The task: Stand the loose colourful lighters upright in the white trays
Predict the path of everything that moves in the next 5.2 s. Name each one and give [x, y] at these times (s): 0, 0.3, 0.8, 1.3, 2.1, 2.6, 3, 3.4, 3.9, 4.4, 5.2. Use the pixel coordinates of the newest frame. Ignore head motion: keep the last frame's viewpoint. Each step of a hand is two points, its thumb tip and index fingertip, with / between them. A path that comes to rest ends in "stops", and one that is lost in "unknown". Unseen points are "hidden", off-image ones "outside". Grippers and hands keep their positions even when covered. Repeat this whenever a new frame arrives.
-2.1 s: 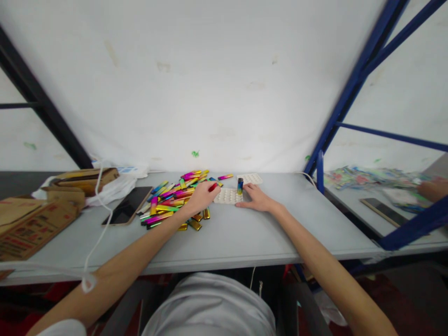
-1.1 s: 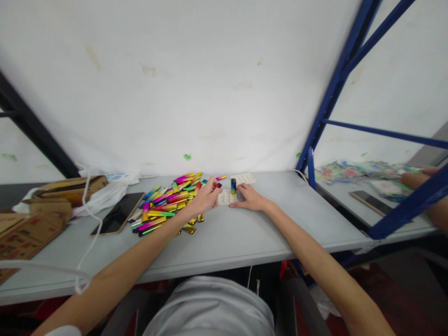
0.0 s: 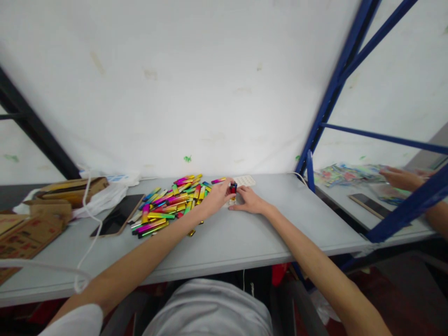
red and gold lighter: hidden hidden hidden [207, 182] [203, 193] [220, 199] [233, 196] stops
pink and gold lighter: [218, 181] [218, 181] [218, 181] [218, 181] [218, 181] [218, 181] [218, 181] [218, 181] [218, 181] [213, 169] [200, 189]
left hand: [235, 197]/[236, 186] [230, 192]/[229, 182] [201, 188]/[195, 191] [213, 175]/[211, 172] [206, 186]/[204, 197] [225, 193]/[223, 195] [235, 194]/[237, 192] [237, 196]/[237, 190] [213, 181]/[214, 181] [216, 174]/[213, 174] [207, 180]/[208, 190]

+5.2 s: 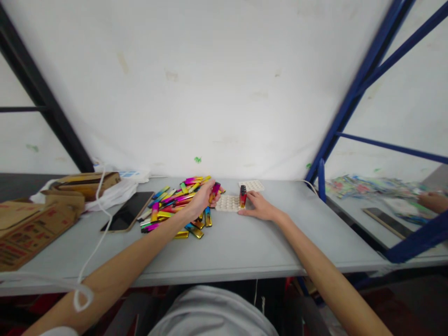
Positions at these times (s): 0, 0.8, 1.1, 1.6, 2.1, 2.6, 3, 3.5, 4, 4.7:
pink and gold lighter: [215, 190] [218, 198] [220, 198] [220, 195] [238, 198] [243, 202] [246, 202] stops
left hand: [218, 181]/[218, 191] [221, 189]/[222, 200] [221, 189]/[223, 198] [222, 187]/[223, 194] [242, 202]/[242, 199] [243, 204]/[245, 203] [245, 205]/[239, 209] [208, 181]/[210, 182] [202, 187]/[203, 185] [211, 176]/[212, 179]

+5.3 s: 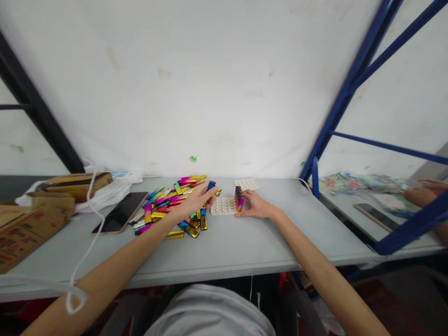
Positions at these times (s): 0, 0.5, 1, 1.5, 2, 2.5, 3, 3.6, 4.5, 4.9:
blue and gold lighter: [211, 189] [216, 193] [216, 196] [215, 195] [213, 193] [213, 193] [216, 193] [232, 195] stops
left hand: [220, 188]/[214, 194] [225, 191]/[217, 201] [226, 194]/[216, 205] [222, 194]/[217, 203] [224, 190]/[217, 191] [224, 190]/[217, 192] [224, 188]/[221, 191] [237, 194]/[236, 194] [218, 190]/[219, 185] [219, 193]/[211, 185]

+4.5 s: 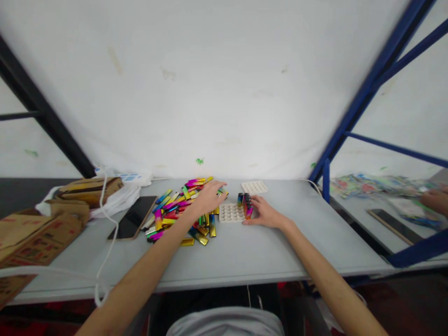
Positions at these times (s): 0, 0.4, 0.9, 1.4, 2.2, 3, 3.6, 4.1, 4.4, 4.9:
green and gold lighter: hidden hidden [209, 181] [222, 191] [224, 192] [223, 193] [230, 198] [232, 197] [239, 201] [240, 202]
left hand: [226, 195]/[227, 188] [227, 195]/[219, 187] [213, 185]/[217, 181] [230, 194]/[226, 184] [231, 189]/[229, 185] [231, 190]/[226, 189] [233, 192]/[231, 198] [239, 196]/[234, 193] [241, 202]/[241, 197] [241, 202]/[241, 199]

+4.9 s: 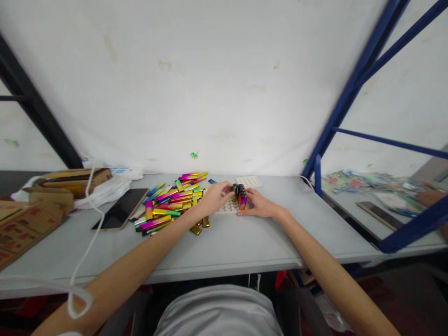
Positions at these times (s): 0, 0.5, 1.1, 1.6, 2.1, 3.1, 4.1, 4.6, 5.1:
pink and gold lighter: hidden hidden hidden hidden [197, 182] [221, 183] [216, 186] [229, 190] [235, 197]
left hand: [235, 194]/[235, 191] [235, 195]/[234, 196] [196, 178]/[195, 177] [195, 180]/[193, 178] [195, 185]/[196, 187] [227, 182]/[227, 181] [219, 181]/[218, 189] [235, 188]/[234, 190] [236, 197]/[239, 194]

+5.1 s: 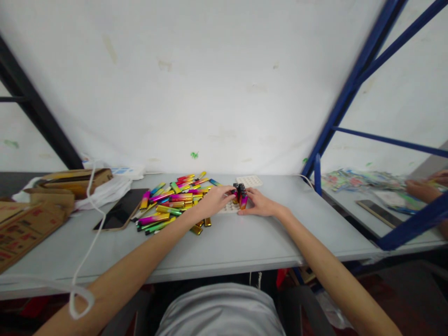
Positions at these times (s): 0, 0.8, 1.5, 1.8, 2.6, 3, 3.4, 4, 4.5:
blue and gold lighter: [214, 183] [214, 183] [214, 183] [214, 182] [217, 175] [216, 185] [215, 187] [219, 187] [231, 195]
left hand: [236, 196]/[240, 194] [237, 196]/[242, 183] [218, 188]/[218, 188] [221, 183]/[220, 182] [223, 180]/[223, 176] [224, 189]/[223, 188] [220, 177]/[219, 190] [225, 178]/[227, 183] [240, 195]/[242, 193]

